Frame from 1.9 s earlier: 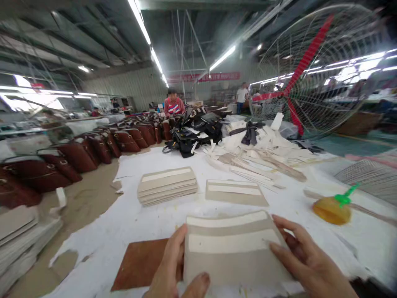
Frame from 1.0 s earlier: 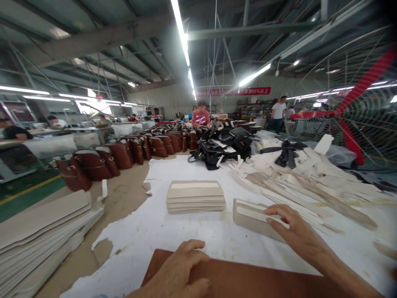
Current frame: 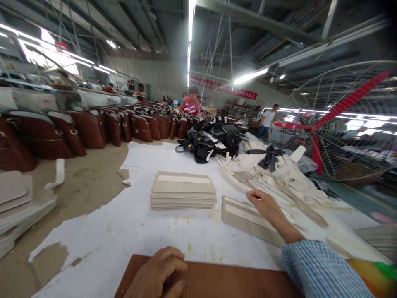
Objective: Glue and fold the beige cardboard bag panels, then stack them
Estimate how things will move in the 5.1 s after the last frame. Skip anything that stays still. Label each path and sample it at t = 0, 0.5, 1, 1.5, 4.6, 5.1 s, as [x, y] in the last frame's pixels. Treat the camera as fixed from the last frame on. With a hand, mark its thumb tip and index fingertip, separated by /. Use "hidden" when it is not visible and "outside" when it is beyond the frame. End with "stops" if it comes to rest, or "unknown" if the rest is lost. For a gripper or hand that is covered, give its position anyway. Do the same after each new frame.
beige cardboard panel: [183, 182] [183, 182] [185, 184] [182, 184] [265, 289] [265, 289]
glue bottle with green nozzle: [371, 278] [371, 278] hidden hidden [370, 269] outside
left hand: [172, 286]/[185, 279] [177, 283]/[186, 280] [155, 191]/[154, 180] [163, 183]/[162, 180] unknown
right hand: [244, 195]/[247, 196] [265, 229]/[262, 232] [214, 189]/[215, 186] [206, 192]/[204, 193] [351, 252]/[350, 251] [334, 294]/[307, 258]

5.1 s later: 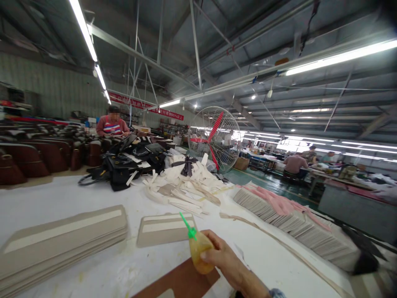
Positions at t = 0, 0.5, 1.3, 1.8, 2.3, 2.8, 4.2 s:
beige cardboard panel: [166, 295] outside outside outside outside outside outside
glue bottle with green nozzle: [202, 252] [186, 273] outside outside outside outside outside
right hand: [202, 257]/[197, 240] [181, 268]/[185, 254] outside outside outside outside outside

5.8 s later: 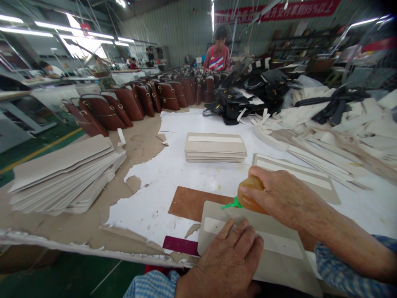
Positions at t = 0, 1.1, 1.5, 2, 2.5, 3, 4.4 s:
beige cardboard panel: [252, 244] [250, 242] stops
glue bottle with green nozzle: [253, 195] [282, 199] [298, 204] [301, 204] [332, 215] [360, 224] [304, 206]
left hand: [266, 290]/[261, 238] [266, 289]/[261, 241] [264, 287]/[260, 241] [264, 287]/[260, 241] [255, 282]/[260, 241] [260, 285]/[260, 240] [258, 282]/[260, 241]
right hand: [245, 185]/[254, 188] [273, 191]/[283, 198] [289, 191]/[298, 202] [293, 192]/[303, 203] [319, 198]/[332, 210] [347, 202]/[361, 221] [291, 194]/[305, 204]

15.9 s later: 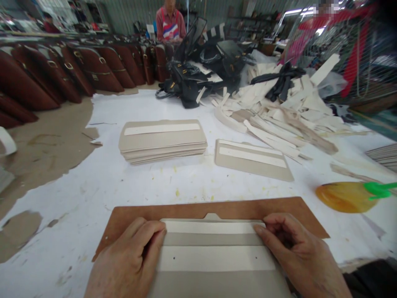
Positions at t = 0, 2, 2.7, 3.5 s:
beige cardboard panel: [215, 260] [219, 263] [212, 261] [207, 249]
narrow off-white strip: [213, 228] [218, 227] [212, 227] [205, 223]
left hand: [160, 234]/[161, 235] [208, 291]/[201, 238] [214, 276]/[198, 235] unknown

